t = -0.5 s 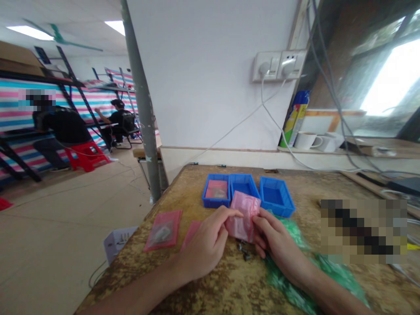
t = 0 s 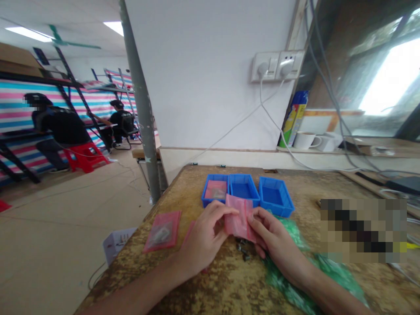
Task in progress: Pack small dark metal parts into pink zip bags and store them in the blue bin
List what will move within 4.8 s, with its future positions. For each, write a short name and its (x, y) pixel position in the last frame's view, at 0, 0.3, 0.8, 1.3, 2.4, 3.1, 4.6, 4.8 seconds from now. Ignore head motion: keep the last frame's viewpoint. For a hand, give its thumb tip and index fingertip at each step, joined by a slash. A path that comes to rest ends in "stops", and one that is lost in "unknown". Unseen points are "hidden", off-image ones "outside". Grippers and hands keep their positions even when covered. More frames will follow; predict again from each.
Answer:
pink zip bag of parts: (240, 219) (240, 222) (235, 218) (238, 227) (239, 216) (242, 222) (217, 187) (217, 187)
left hand: (230, 226)/(240, 217) (233, 222)/(239, 220) (233, 218)/(227, 200) (223, 217)/(237, 213) (231, 217)/(232, 215) (231, 218)/(236, 218) (213, 199)/(215, 194) (216, 203)/(222, 194)
right hand: (247, 215)/(247, 224) (246, 217)/(247, 213) (244, 218)/(246, 224) (247, 215)/(250, 220) (244, 216)/(240, 220) (248, 215)/(246, 213) (242, 221)/(239, 228) (239, 224)/(238, 232)

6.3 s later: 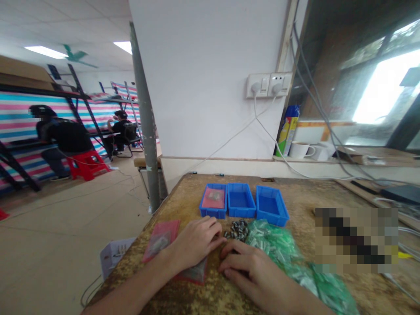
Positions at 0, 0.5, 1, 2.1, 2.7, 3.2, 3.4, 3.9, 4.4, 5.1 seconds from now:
pink zip bag of parts: (194, 265) (194, 265) (198, 259) (225, 253) (233, 232) (229, 230) (232, 233) (237, 240) (229, 224) (233, 237)
left hand: (222, 240)/(217, 238) (226, 238)/(213, 245) (221, 221)/(211, 236) (227, 225)/(226, 219) (234, 248)/(235, 227) (229, 230)/(228, 215) (226, 232)/(233, 215) (223, 233)/(236, 228) (225, 225)/(227, 232) (227, 228)/(235, 230)
right hand: (226, 272)/(220, 283) (227, 271)/(218, 282) (225, 275)/(215, 284) (230, 252)/(238, 251) (243, 230)/(246, 231) (237, 236)/(234, 235) (240, 226)/(239, 234) (241, 226)/(237, 221) (244, 223)/(236, 232) (239, 229)/(234, 238)

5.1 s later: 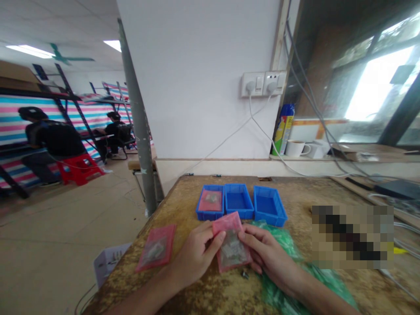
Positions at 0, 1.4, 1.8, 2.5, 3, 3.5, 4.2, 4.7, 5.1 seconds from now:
pink zip bag of parts: (231, 242) (235, 241) (228, 228) (238, 238) (231, 225) (233, 234) (228, 229) (231, 232) (233, 238)
left hand: (225, 232)/(233, 233) (228, 245)/(230, 237) (224, 235)/(226, 233) (226, 247)/(229, 249) (210, 229)/(231, 221) (222, 233)/(232, 227) (217, 230)/(225, 232) (217, 231)/(221, 213) (222, 237)/(230, 228)
right hand: (237, 233)/(232, 242) (240, 229)/(241, 225) (238, 233)/(236, 236) (242, 227)/(240, 225) (240, 229)/(237, 229) (242, 225)/(241, 236) (238, 233)/(237, 235) (239, 229)/(241, 237) (240, 229)/(239, 219)

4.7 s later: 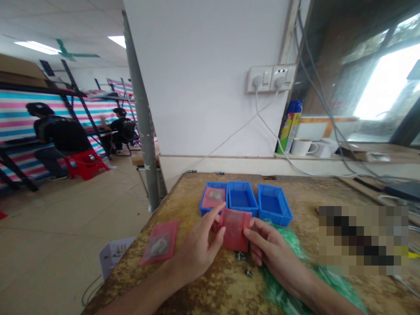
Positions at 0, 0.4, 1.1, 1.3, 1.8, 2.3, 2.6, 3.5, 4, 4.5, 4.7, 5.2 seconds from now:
pink zip bag of parts: (235, 230) (237, 236) (237, 228) (235, 231) (234, 236) (232, 241) (232, 241) (233, 242) (236, 240) (240, 238) (236, 228) (233, 231)
left hand: (221, 229)/(225, 210) (226, 234)/(234, 226) (227, 231)/(230, 232) (225, 230)/(227, 226) (226, 232)/(223, 235) (231, 236)/(231, 238) (230, 236)/(232, 237) (230, 235)/(232, 237) (223, 230)/(228, 217) (229, 238)/(233, 239) (230, 230)/(231, 236) (232, 227)/(234, 235)
right hand: (244, 227)/(245, 235) (245, 227)/(243, 217) (244, 228)/(239, 231) (244, 227)/(240, 230) (243, 227)/(242, 235) (243, 230)/(240, 237) (242, 230)/(238, 237) (242, 229)/(240, 240) (245, 225)/(243, 234) (245, 228)/(244, 227) (245, 228)/(244, 236) (245, 226)/(245, 237)

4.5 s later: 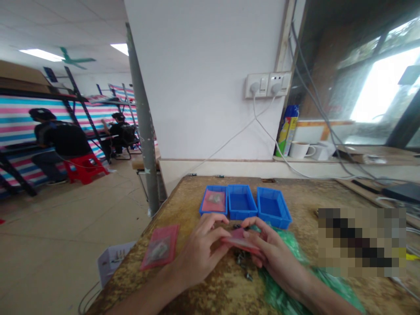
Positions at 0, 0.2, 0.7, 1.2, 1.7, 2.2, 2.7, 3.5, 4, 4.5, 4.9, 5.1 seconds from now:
pink zip bag of parts: (240, 241) (235, 231) (233, 235) (239, 238) (237, 231) (240, 239) (231, 230) (237, 242) (217, 207) (217, 207) (214, 203) (215, 202)
left hand: (229, 241)/(233, 242) (230, 233)/(231, 239) (231, 231)/(234, 238) (227, 235)/(234, 245) (218, 240)/(237, 232) (232, 240)/(236, 236) (222, 230)/(224, 210) (221, 232)/(233, 223) (210, 213)/(209, 210) (209, 215)/(213, 209) (210, 216)/(212, 203) (212, 218)/(218, 211)
right hand: (244, 231)/(243, 230) (244, 231)/(244, 239) (244, 229)/(245, 240) (245, 228)/(243, 235) (245, 227)/(245, 233) (244, 229)/(243, 219) (244, 229)/(242, 234) (243, 230)/(241, 230) stops

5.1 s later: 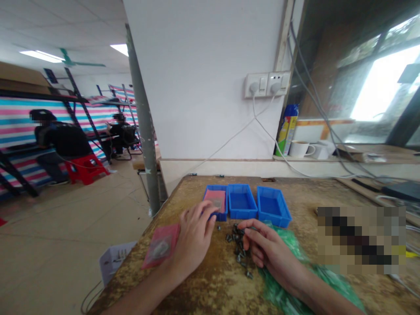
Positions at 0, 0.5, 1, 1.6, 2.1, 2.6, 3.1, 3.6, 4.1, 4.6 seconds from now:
pink zip bag of parts: (161, 246) (161, 246) (161, 246) (177, 244) (200, 232) (226, 268) (238, 241) (238, 234) (241, 234) (244, 238)
left hand: (212, 217)/(218, 210) (218, 222)/(221, 210) (172, 215)/(174, 215) (175, 215)/(176, 216) (194, 196)/(191, 210) (229, 219)/(227, 236) (234, 229)/(224, 213) (235, 231)/(233, 234) (228, 226)/(227, 212) (237, 243)/(238, 235)
right hand: (244, 227)/(239, 229) (244, 227)/(239, 229) (244, 227)/(240, 230) (243, 228)/(238, 232) (242, 228)/(238, 234) (234, 252)/(232, 240) (243, 229)/(242, 238) (243, 229)/(242, 234) (244, 226)/(239, 231) (246, 227)/(246, 217)

